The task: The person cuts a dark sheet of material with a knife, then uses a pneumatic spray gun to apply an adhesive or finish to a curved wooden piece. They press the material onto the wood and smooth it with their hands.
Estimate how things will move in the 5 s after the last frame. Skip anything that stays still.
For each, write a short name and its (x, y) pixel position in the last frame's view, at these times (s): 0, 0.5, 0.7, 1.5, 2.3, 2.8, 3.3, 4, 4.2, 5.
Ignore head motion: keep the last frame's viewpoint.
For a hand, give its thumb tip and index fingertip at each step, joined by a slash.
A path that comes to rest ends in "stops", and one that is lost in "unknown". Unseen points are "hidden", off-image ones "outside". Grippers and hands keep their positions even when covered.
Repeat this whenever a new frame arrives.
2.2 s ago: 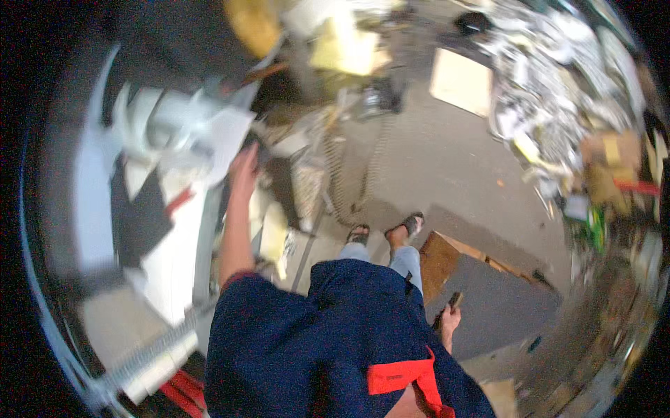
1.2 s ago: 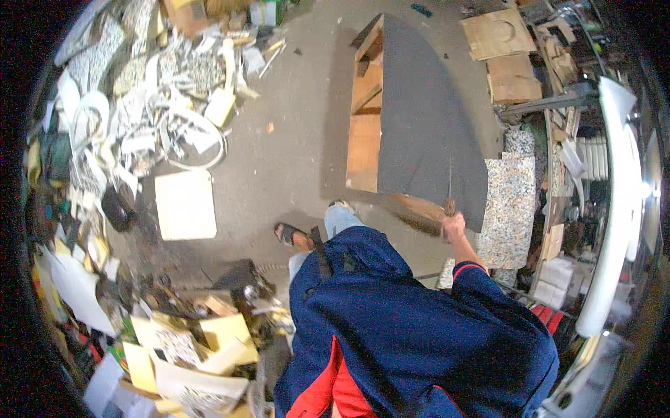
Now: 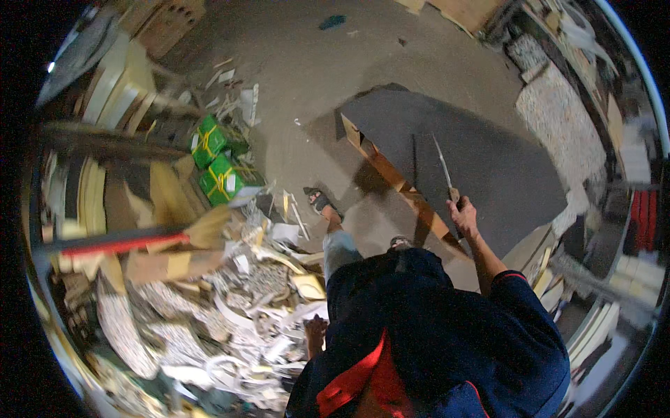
long knife with wooden handle: (449, 185) (412, 174) (411, 161) (426, 157) (426, 157) (426, 157) (432, 152) (297, 155) (288, 153) (305, 147)
dark gray sheet of material: (461, 167) (461, 167) (461, 167) (421, 154) (386, 136) (388, 126) (412, 134) (381, 130) (377, 130) (373, 129)
left hand: (318, 315)/(324, 319) (254, 124)/(256, 137) (290, 104)/(291, 119) (382, 99)/(373, 104) (374, 74)/(370, 75) (375, 73)/(370, 76) (340, 115)/(334, 135) (341, 106)/(336, 108) (342, 112)/(339, 112) (339, 117)/(339, 114)
right hand: (448, 201)/(457, 202) (401, 186)/(410, 196) (397, 164)/(405, 177) (393, 105)/(415, 112) (410, 96)/(430, 105) (321, 103)/(342, 104) (408, 148)/(418, 160) (277, 157)/(282, 166) (267, 158)/(270, 164) (287, 153)/(290, 159)

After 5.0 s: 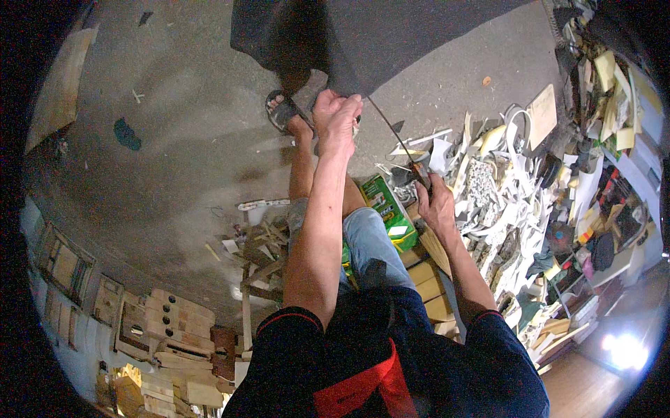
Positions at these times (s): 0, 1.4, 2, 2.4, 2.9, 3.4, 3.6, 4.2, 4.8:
long knife with wooden handle: (409, 157) (371, 120) (378, 127) (382, 131) (376, 123) (362, 105) (355, 94) (343, 59) (341, 46)
dark gray sheet of material: (372, 31) (376, 12) (377, 10) (372, 12) (374, 14) outside outside outside outside
left hand: (359, 95)/(345, 94) (342, 111)/(330, 103) (335, 115)/(323, 104) (336, 119)/(323, 106) (334, 120)/(319, 107) (320, 124)/(307, 111) (311, 124)/(300, 112) (274, 131)/(264, 118) (238, 130)/(234, 115)
right hand: (418, 186)/(428, 182) (379, 151)/(390, 154) (385, 163)/(398, 161) (393, 166)/(405, 164) (384, 158)/(397, 159) (365, 142)/(376, 146) (359, 130)/(373, 134) (346, 98)/(357, 103) (342, 89)/(360, 102)

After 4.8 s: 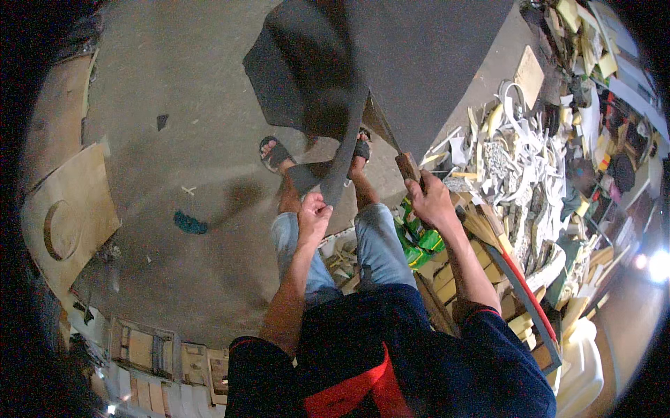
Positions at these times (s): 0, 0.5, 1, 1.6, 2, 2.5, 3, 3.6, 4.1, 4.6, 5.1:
long knife with wooden handle: (400, 153) (410, 140) (416, 127) (419, 132) (418, 139) (417, 142) (410, 127) (419, 119) (417, 123) (419, 117) (420, 123)
dark gray sheet of material: (387, 57) (383, 52) (383, 47) stops
left hand: (330, 208)/(323, 198) (318, 208)/(312, 198) (314, 208)/(306, 196) (312, 207)/(305, 197) (310, 208)/(303, 198) (310, 208)/(302, 197) (308, 209)/(301, 198) (305, 208)/(298, 197) (298, 207)/(290, 196) (295, 207)/(288, 197) (289, 210)/(283, 199)
right hand: (409, 181)/(418, 179) (424, 168)/(432, 173) (433, 151)/(445, 165) (437, 160)/(448, 165) (435, 169)/(446, 171) (434, 174)/(445, 176) (427, 154)/(438, 164) (438, 146)/(450, 162) (435, 151)/(444, 167) (441, 145)/(450, 159) (438, 151)/(449, 168)

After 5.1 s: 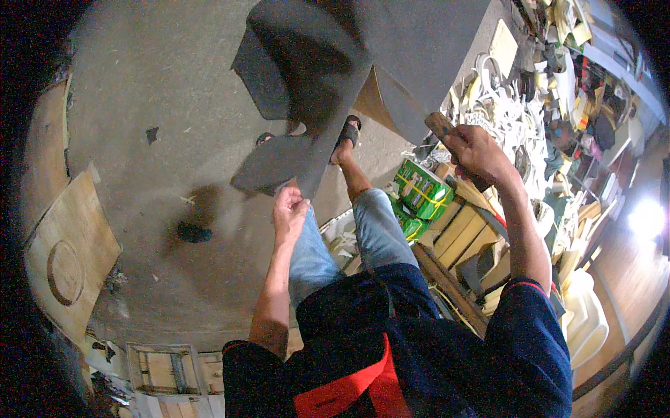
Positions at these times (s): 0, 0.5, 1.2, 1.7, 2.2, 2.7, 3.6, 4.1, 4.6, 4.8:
long knife with wooden handle: (428, 114) (426, 106) (440, 102) (440, 92) (444, 95) (438, 90) (368, 111) (333, 108) (342, 79) (342, 76)
dark gray sheet of material: (377, 42) (375, 40) (376, 42) (390, 36) (391, 30) (398, 29) (402, 23) (381, 31) (368, 18) (371, 15)
left hand: (307, 202)/(299, 193) (305, 202)/(297, 194) (297, 201)/(289, 193) (270, 196)/(253, 189) (324, 214)/(313, 211) (332, 215)/(323, 215) (285, 224)/(271, 212) (280, 233)/(278, 214) (260, 211)/(260, 198) (255, 186)/(252, 174)
right hand: (446, 138)/(455, 150) (446, 129)/(455, 143) (462, 121)/(472, 137) (464, 107)/(477, 113) (470, 115)/(475, 111) (459, 111)/(465, 104) (368, 149)/(376, 134) (321, 146)/(338, 128) (324, 110)/(339, 94) (323, 107)/(341, 90)

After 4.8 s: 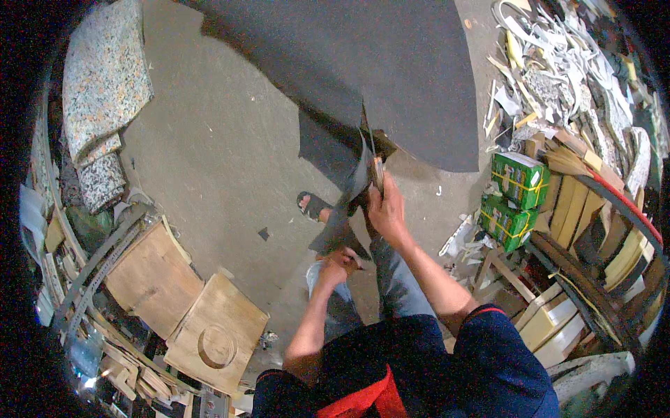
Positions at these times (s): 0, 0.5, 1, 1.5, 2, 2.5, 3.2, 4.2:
long knife with wooden handle: (375, 156) (372, 163) (366, 138) (365, 117) (369, 122) (369, 81) (377, 94) (385, 37)
dark gray sheet of material: (366, 68) (359, 38) (352, 37) (346, 31) (340, 29) (339, 19) (340, 15) outside
left hand: (355, 261)/(351, 251) (314, 58)/(309, 70) (315, 53)/(312, 69) (324, 63)/(316, 79) (328, 66)/(317, 82) (324, 67)/(316, 83) (321, 71)/(310, 86) (319, 71)/(311, 85)
right hand: (374, 190)/(380, 169) (374, 196)/(382, 175) (372, 174)/(374, 152) (370, 149)/(375, 128) (377, 157)/(380, 138) (375, 110)/(379, 95) (387, 127)/(389, 113) (403, 60)/(405, 53)

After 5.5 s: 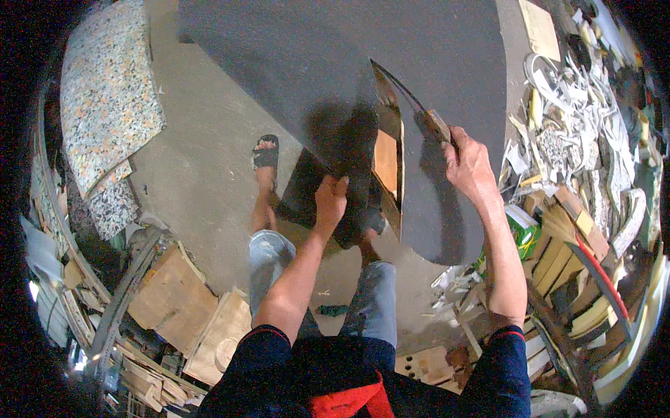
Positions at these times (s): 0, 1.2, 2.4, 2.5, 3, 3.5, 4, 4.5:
long knife with wooden handle: (427, 111) (339, 15) (349, 16) (343, 15) (303, 7) (312, 5) (309, 3) (319, 4)
dark gray sheet of material: (366, 52) (309, 5) (312, 9) (312, 11) (305, 0) outside outside outside
left hand: (346, 177)/(339, 181) (345, 197)/(337, 206) (345, 213)/(339, 220) (348, 215)/(342, 223) (354, 214)/(350, 218) (349, 209)/(343, 218) (319, 182)/(310, 179) (213, 45)/(217, 45)
right hand: (447, 143)/(451, 137) (377, 25)/(372, 16) (384, 23)/(380, 14) (375, 21)/(370, 12) (334, 9)/(332, 2) (342, 6)/outside (342, 2)/outside (351, 4)/outside

